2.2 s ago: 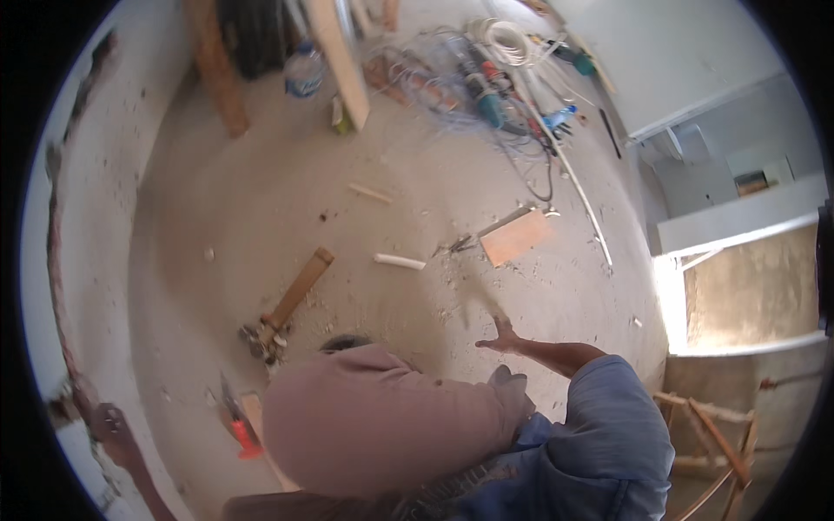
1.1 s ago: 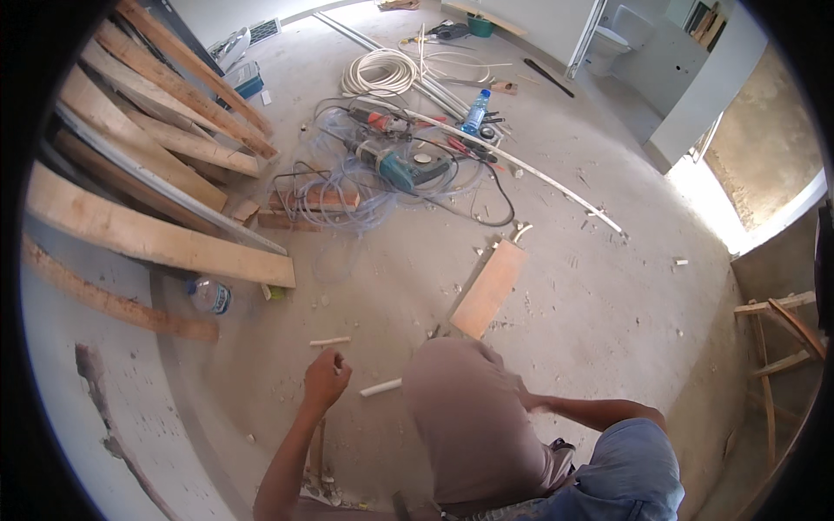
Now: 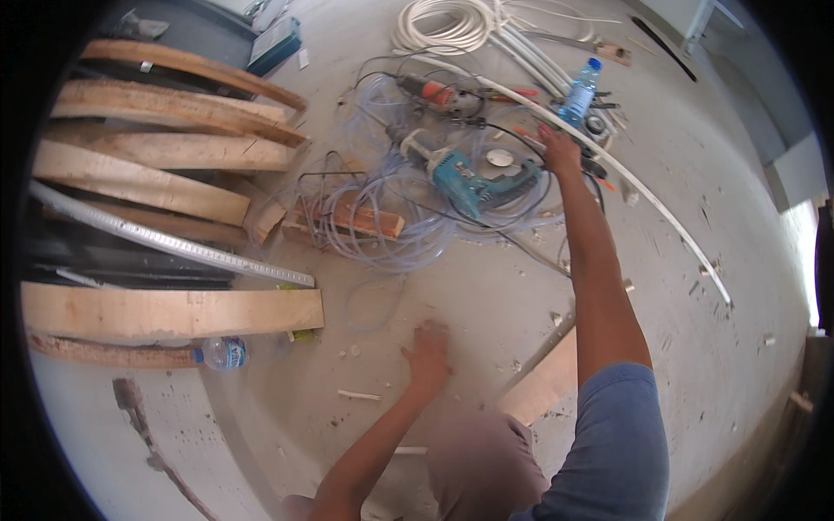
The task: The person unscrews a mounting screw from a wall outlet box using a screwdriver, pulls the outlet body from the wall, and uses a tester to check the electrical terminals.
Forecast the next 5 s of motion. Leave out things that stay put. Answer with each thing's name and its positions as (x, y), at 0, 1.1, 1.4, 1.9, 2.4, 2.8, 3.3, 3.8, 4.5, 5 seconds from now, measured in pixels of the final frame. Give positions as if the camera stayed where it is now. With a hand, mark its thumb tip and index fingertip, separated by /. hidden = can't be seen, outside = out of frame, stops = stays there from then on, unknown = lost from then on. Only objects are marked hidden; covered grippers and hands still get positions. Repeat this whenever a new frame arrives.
slim clear-handled tester screwdriver: hidden (239, 468) outside outside outside outside outside outside outside outside
left hand: (453, 371)/(443, 327) (218, 453)/(229, 446) outside outside outside outside outside outside outside outside
right hand: (550, 147)/(542, 139) (227, 491)/(235, 464) outside outside outside outside outside outside/(262, 518) outside outside

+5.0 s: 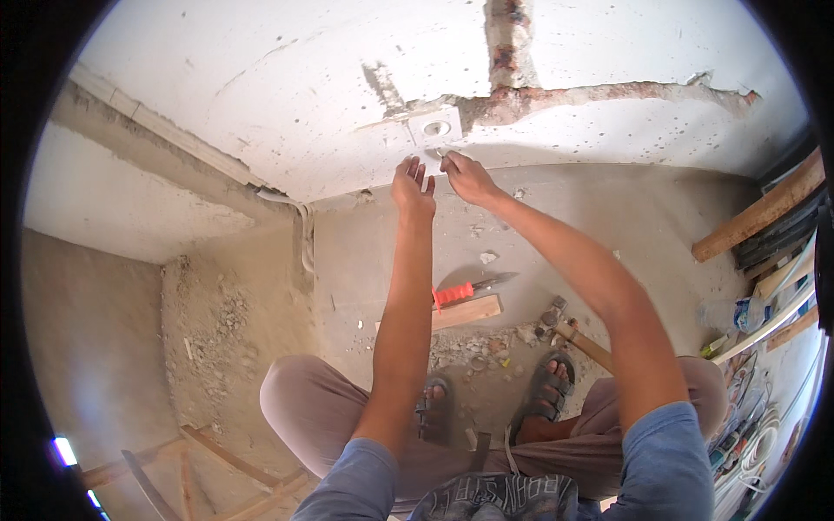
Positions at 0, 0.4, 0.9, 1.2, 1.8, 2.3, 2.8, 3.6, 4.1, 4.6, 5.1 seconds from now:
slim clear-handled tester screwdriver: (448, 158) (438, 154) (444, 157) (447, 155) (465, 182) (522, 102) (507, 117) (485, 143) (532, 97) (522, 91) (533, 102)
left hand: (402, 161)/(406, 155) (402, 154)/(409, 147) (403, 150)/(405, 145) (403, 151)/(407, 146) (412, 138)/(420, 142) (414, 119)/(436, 135) (384, 162)/(411, 162) (415, 148)/(426, 145) (433, 105)/(445, 133) (437, 107)/(446, 135) (404, 132)/(429, 141)
right hand: (447, 162)/(444, 167) (431, 149)/(429, 161) (433, 148)/(437, 156) (435, 149)/(441, 156) (451, 135)/(454, 142) (479, 112)/(479, 111) (464, 126)/(468, 128) (496, 144)/(500, 145) (489, 106)/(490, 106) (481, 103)/(487, 104) (493, 111)/(491, 108)

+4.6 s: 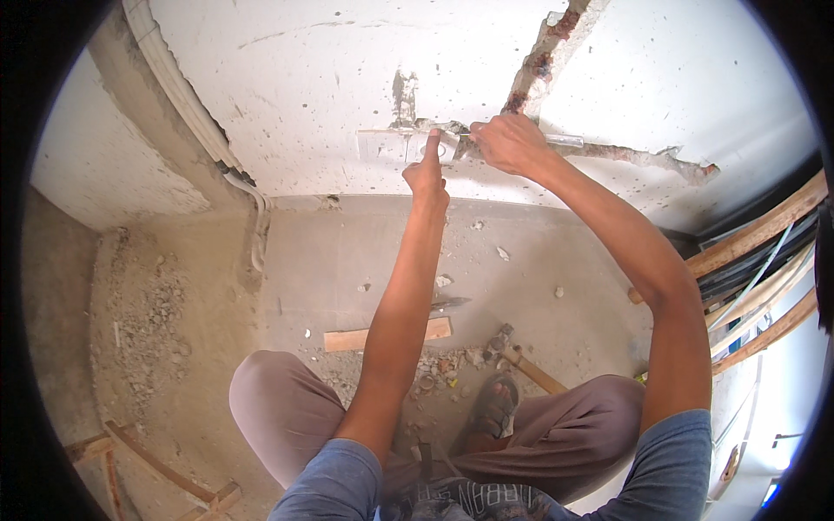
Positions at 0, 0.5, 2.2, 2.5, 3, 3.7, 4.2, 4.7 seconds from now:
slim clear-handled tester screwdriver: (521, 135) (529, 148) (509, 206) (521, 306) (510, 297) (531, 299) (528, 287) (507, 312)
left hand: (436, 130)/(430, 158) (398, 146)/(413, 161) (421, 195)/(430, 201) (434, 227)/(420, 215) (505, 312)/(504, 307) (568, 392)/(579, 393) (428, 322)/(426, 321) (513, 298)/(504, 313)
right hand: (483, 137)/(485, 140) (493, 147)/(489, 144) (510, 211)/(516, 208) (519, 313)/(524, 303) (518, 305)/(515, 296) (537, 311)/(539, 302) (525, 298)/(527, 291) (506, 342)/(512, 333)

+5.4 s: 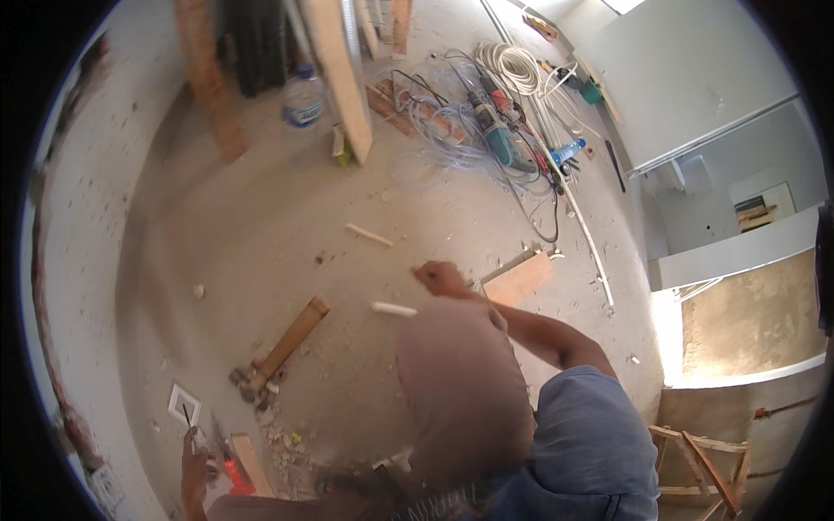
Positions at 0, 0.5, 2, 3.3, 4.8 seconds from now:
slim clear-handled tester screwdriver: (193, 436) (156, 379) outside (189, 482) (189, 482)
black-handled screwdriver: hidden hidden hidden (246, 506) (241, 480)
left hand: (202, 448)/(196, 430) (174, 385)/(170, 392) outside outside (164, 461)/(179, 468)
right hand: (418, 273)/(427, 278) (556, 209)/(564, 202) (551, 198)/(544, 193) (258, 512)/(255, 500) (251, 490)/(258, 483)

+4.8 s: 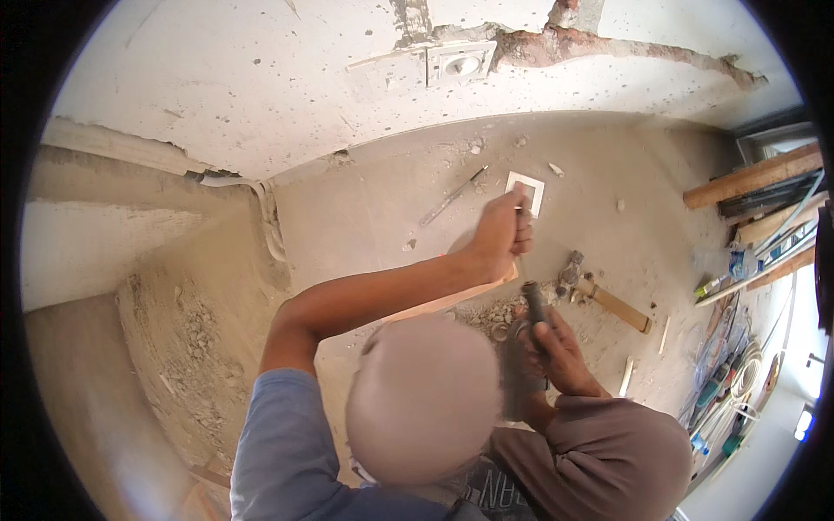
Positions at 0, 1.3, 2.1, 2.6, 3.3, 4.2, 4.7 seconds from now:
black-handled screwdriver: (533, 294) (500, 148) (507, 141) (510, 137) (509, 142) (511, 139) (482, 162)
left hand: (517, 182)/(521, 207) (510, 123)/(503, 120) (499, 122)/(502, 136) (502, 124)/(507, 138) (503, 121)/(510, 129) (507, 125)/(514, 125) (487, 151)/(491, 162)
right hand: (543, 314)/(525, 312) (496, 166)/(502, 143) (506, 151)/(518, 128) (515, 162)/(518, 142) (518, 180)/(531, 149) (511, 186)/(527, 152) (482, 203)/(501, 165)

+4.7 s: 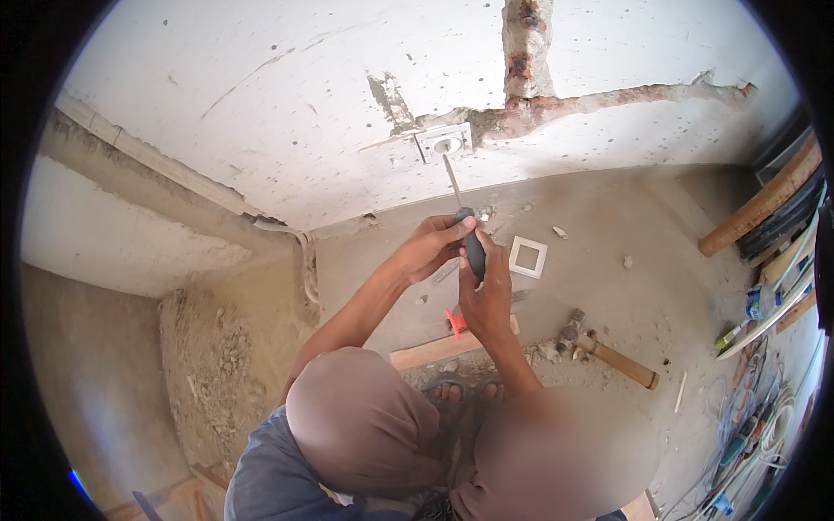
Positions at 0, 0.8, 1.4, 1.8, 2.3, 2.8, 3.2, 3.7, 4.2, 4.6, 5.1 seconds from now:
black-handled screwdriver: (468, 225) (450, 216) (455, 208) (450, 210) (450, 214) (448, 212) (442, 214) (449, 218) stops
left hand: (471, 215)/(480, 226) (451, 203)/(457, 222) (440, 196)/(462, 202) (443, 193)/(463, 193) (444, 205)/(465, 207) (439, 206)/(458, 204) (434, 204)/(454, 201) (438, 205)/(458, 203) (437, 203)/(462, 201) (440, 209)/(461, 210) (443, 206)/(468, 211)
right hand: (466, 259)/(481, 227) (456, 241)/(457, 224) (451, 249)/(461, 221) (445, 252)/(454, 219) (448, 255)/(447, 223) (450, 247)/(461, 216) (439, 259)/(444, 223) (447, 260)/(451, 228) (452, 263)/(451, 234) (451, 261)/(469, 229) (451, 263)/(462, 231)

